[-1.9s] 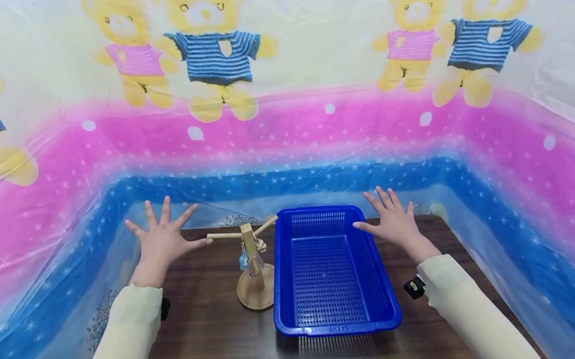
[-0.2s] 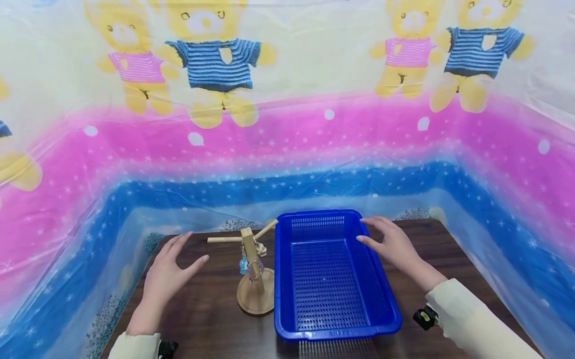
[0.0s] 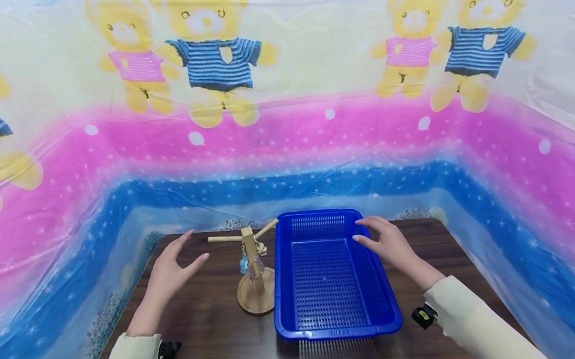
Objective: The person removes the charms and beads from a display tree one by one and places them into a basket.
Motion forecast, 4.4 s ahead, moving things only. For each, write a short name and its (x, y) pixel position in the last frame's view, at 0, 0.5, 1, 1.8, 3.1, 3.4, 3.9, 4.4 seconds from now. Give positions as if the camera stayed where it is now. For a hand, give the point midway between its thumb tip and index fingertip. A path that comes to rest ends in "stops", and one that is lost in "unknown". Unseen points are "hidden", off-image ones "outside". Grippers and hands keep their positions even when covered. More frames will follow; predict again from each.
left hand: (199, 239) (210, 233) (220, 233) (223, 232) stops
right hand: (347, 227) (328, 234) (306, 244) (281, 248) (260, 257) (258, 257) stops

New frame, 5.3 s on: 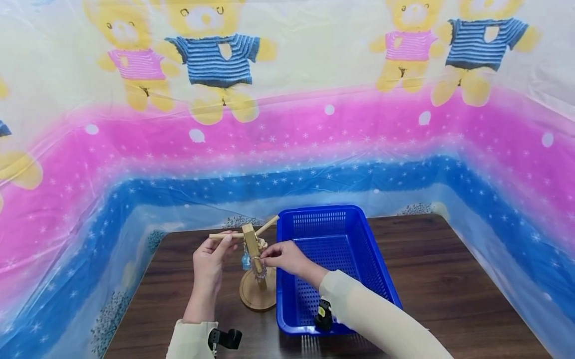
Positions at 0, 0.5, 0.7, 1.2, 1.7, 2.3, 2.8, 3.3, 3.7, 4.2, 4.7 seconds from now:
pink bead bracelet: (259, 268) (259, 269) (260, 271) (260, 274) (261, 276) (263, 282) (262, 284) (265, 278) (273, 276) (291, 271) (300, 272)
right hand: (258, 257) (258, 258) (258, 258) (259, 261) (259, 263) (258, 268) (257, 267) (261, 261) (269, 259) (286, 256) (293, 257)

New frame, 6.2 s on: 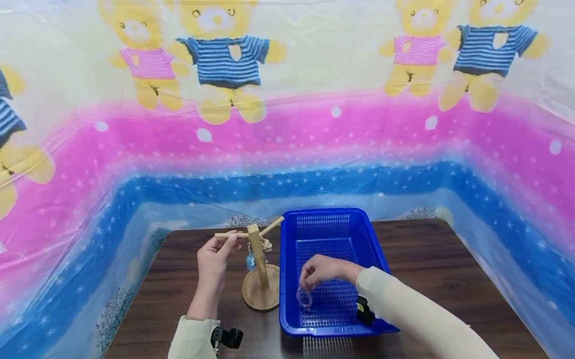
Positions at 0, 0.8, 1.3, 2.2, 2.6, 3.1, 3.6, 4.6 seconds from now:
pink bead bracelet: (305, 297) (307, 289) (308, 287) stops
right hand: (298, 280) (301, 272) (303, 268) (306, 268) (308, 269) (311, 270) (311, 269) (300, 237)

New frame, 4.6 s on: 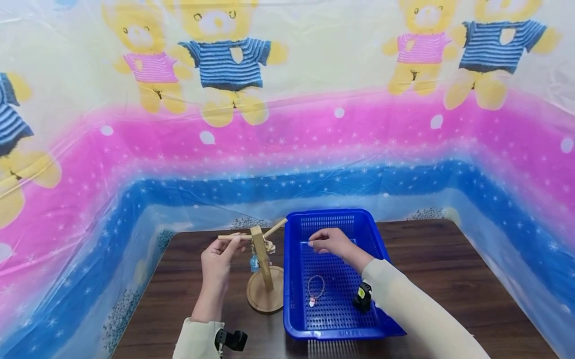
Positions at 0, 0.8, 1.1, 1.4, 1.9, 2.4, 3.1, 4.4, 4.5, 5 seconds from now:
left hand: (238, 232) (238, 232) (238, 232) (238, 231) (237, 227) (237, 222) (234, 246) stops
right hand: (303, 239) (281, 219) (280, 217) (281, 220) (280, 224) (276, 231) (274, 238) (261, 250) (259, 251) (254, 254)

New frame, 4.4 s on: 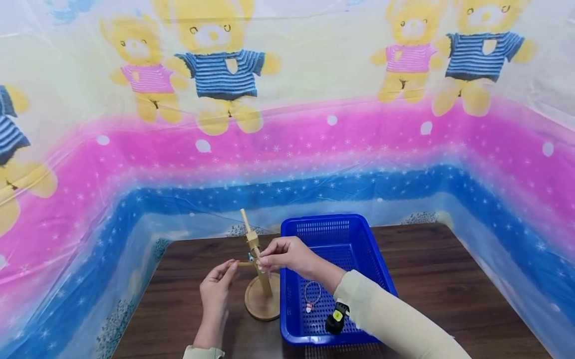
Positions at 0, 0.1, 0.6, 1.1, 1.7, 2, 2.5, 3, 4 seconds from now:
right hand: (257, 255) (255, 256) (250, 259) (247, 260) (255, 251) (260, 248) (257, 249) stops

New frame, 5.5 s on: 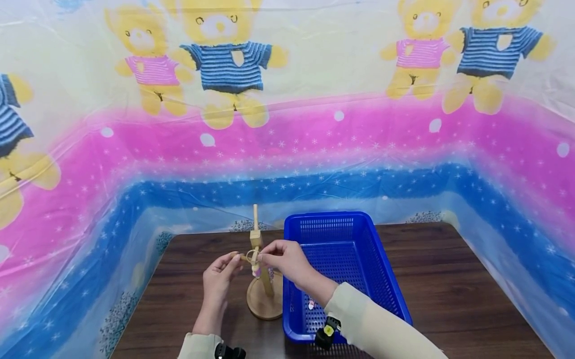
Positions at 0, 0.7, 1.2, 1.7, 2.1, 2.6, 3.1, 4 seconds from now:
ring with cream and purple charm: (254, 263) (255, 266) (254, 268) (255, 270) (255, 272) (256, 272) (263, 274) (291, 263)
right hand: (255, 252) (255, 254) (255, 258) (255, 258) (256, 260) (257, 261) (263, 262) (290, 251)

